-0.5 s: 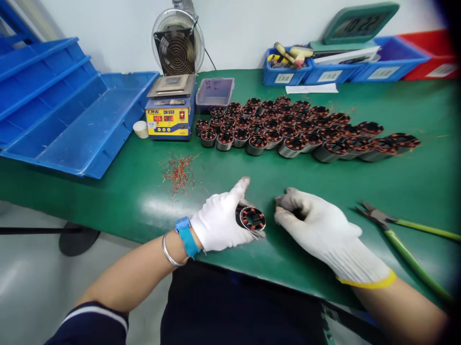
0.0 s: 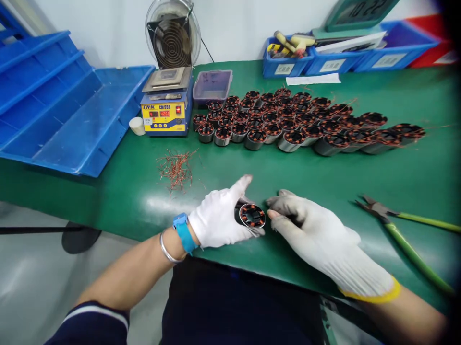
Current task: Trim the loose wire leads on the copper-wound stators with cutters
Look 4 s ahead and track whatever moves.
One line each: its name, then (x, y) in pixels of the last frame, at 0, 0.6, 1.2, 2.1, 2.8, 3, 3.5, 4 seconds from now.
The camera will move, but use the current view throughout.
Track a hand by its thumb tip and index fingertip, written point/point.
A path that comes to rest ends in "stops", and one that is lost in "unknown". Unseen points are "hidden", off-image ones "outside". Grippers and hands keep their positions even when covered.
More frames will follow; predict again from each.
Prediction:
copper-wound stator: (251, 216) (249, 215) (253, 217) (258, 221) (258, 223) (258, 222) (266, 222) (273, 227)
left hand: (266, 235)/(251, 176) (260, 234)/(252, 184) (247, 203)/(241, 195) (258, 224)/(262, 220) (258, 225)/(261, 220) (260, 225)/(263, 216) (272, 210)/(265, 208) (264, 208)/(253, 218)
right hand: (271, 208)/(268, 215) (267, 222)/(258, 222) (267, 221)/(265, 228) (276, 218)/(267, 211) (274, 232)/(270, 228) (258, 224)/(268, 235) (279, 224)/(286, 241) (292, 223)/(297, 241)

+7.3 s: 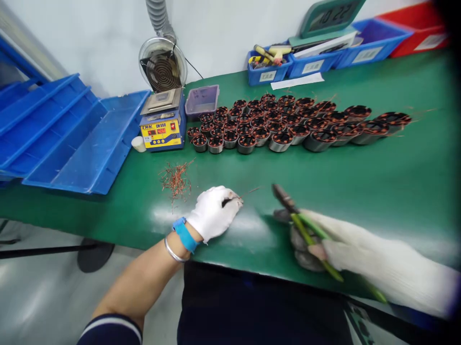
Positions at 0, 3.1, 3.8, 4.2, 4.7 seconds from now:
copper-wound stator: (200, 143) (238, 214) (237, 218) stops
green-handled cutters: (303, 222) (322, 201) stops
left hand: (238, 202)/(239, 208) (246, 232)/(233, 191) (245, 229)/(232, 179) (244, 234)/(230, 178) (241, 235)/(226, 175)
right hand: (305, 235)/(288, 226) (278, 228)/(273, 203) (257, 208)/(261, 215) (251, 202)/(252, 206) (240, 213)/(235, 209)

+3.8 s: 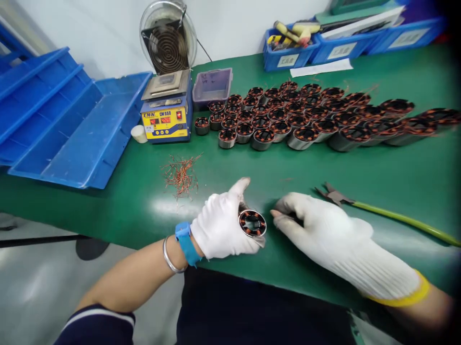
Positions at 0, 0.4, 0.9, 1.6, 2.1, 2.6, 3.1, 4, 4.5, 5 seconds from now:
copper-wound stator: (251, 223) (252, 224) (255, 227) (255, 226) (264, 231) (253, 227) (251, 225) (248, 229) (248, 229) (252, 232)
left hand: (260, 235)/(246, 177) (259, 241)/(243, 177) (256, 242)/(238, 172) (252, 233)/(240, 211) (263, 219)/(248, 195) (270, 246)/(258, 209) (272, 260)/(250, 217) (265, 257)/(253, 215) (259, 258)/(252, 217) (272, 249)/(265, 225)
right hand: (273, 212)/(276, 218) (266, 204)/(266, 208) (255, 217)/(248, 212) (265, 227)/(257, 209) (255, 209)/(251, 216) (271, 229)/(281, 237) (283, 227)/(266, 213) (267, 228)/(258, 224) (292, 252)/(293, 204) (276, 233)/(265, 227)

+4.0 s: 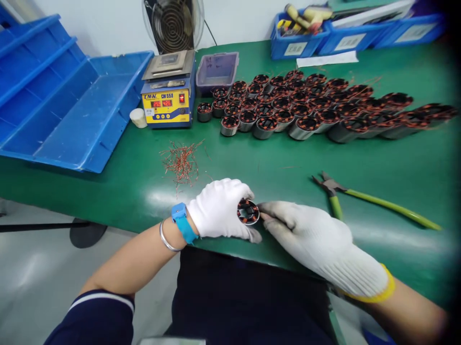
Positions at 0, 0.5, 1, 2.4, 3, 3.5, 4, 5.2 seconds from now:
copper-wound stator: (248, 212) (245, 211) (248, 214) (261, 220) (263, 218) (270, 219) (256, 216) (308, 279)
left hand: (262, 238)/(252, 200) (255, 239)/(251, 202) (270, 231)/(264, 209) (265, 220)/(263, 215) (266, 220)/(263, 214) (266, 218)/(261, 218) (273, 234)/(270, 185) (320, 272)/(296, 277)
right hand: (264, 213)/(255, 210) (288, 234)/(292, 189) (273, 217)/(262, 212) (281, 224)/(291, 243) (301, 196)/(297, 200) (266, 225)/(273, 229) (264, 217)/(274, 231) (358, 303)/(334, 302)

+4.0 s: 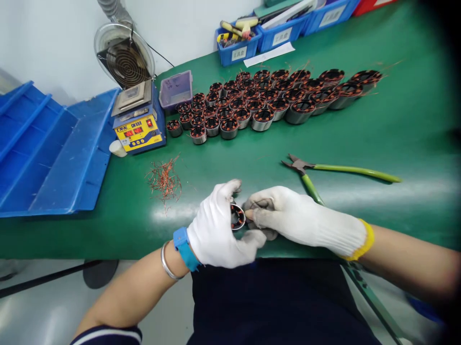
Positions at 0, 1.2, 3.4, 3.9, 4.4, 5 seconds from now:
copper-wound stator: (236, 217) (291, 272) (217, 216) (217, 210) stops
green-handled cutters: (312, 173) (312, 173) hidden (323, 171) (296, 191) (259, 218)
left hand: (254, 230)/(239, 185) (288, 258)/(284, 268) (230, 218)/(220, 202) (223, 205)/(222, 210) (225, 201)/(225, 205) (225, 202)/(224, 200)
right hand: (243, 216)/(257, 227) (315, 279)/(314, 284) unknown

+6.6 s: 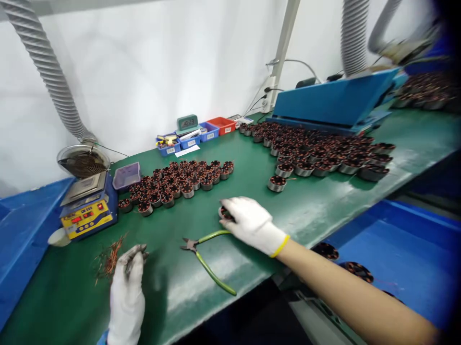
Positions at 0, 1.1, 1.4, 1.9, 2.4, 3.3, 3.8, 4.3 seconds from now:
copper-wound stator: (228, 168) (228, 168) (228, 168) (234, 172) (191, 262) (187, 257) (188, 259) (194, 260)
green-handled cutters: (200, 248) (253, 213) (327, 211) hidden hidden hidden hidden hidden
left hand: (139, 255)/(139, 249) (241, 286)/(220, 235) (243, 225)/(216, 203) (167, 237)/(141, 225) (208, 275)/(187, 225) (201, 264)/(171, 222) (202, 267)/(170, 222) (203, 271)/(176, 221)
right hand: (223, 220)/(221, 205) (250, 238)/(243, 210) (268, 200)/(269, 184) (228, 169)/(237, 171) (208, 256)/(193, 232) (194, 242)/(196, 240) (195, 233)/(199, 229) (205, 244)/(211, 251)

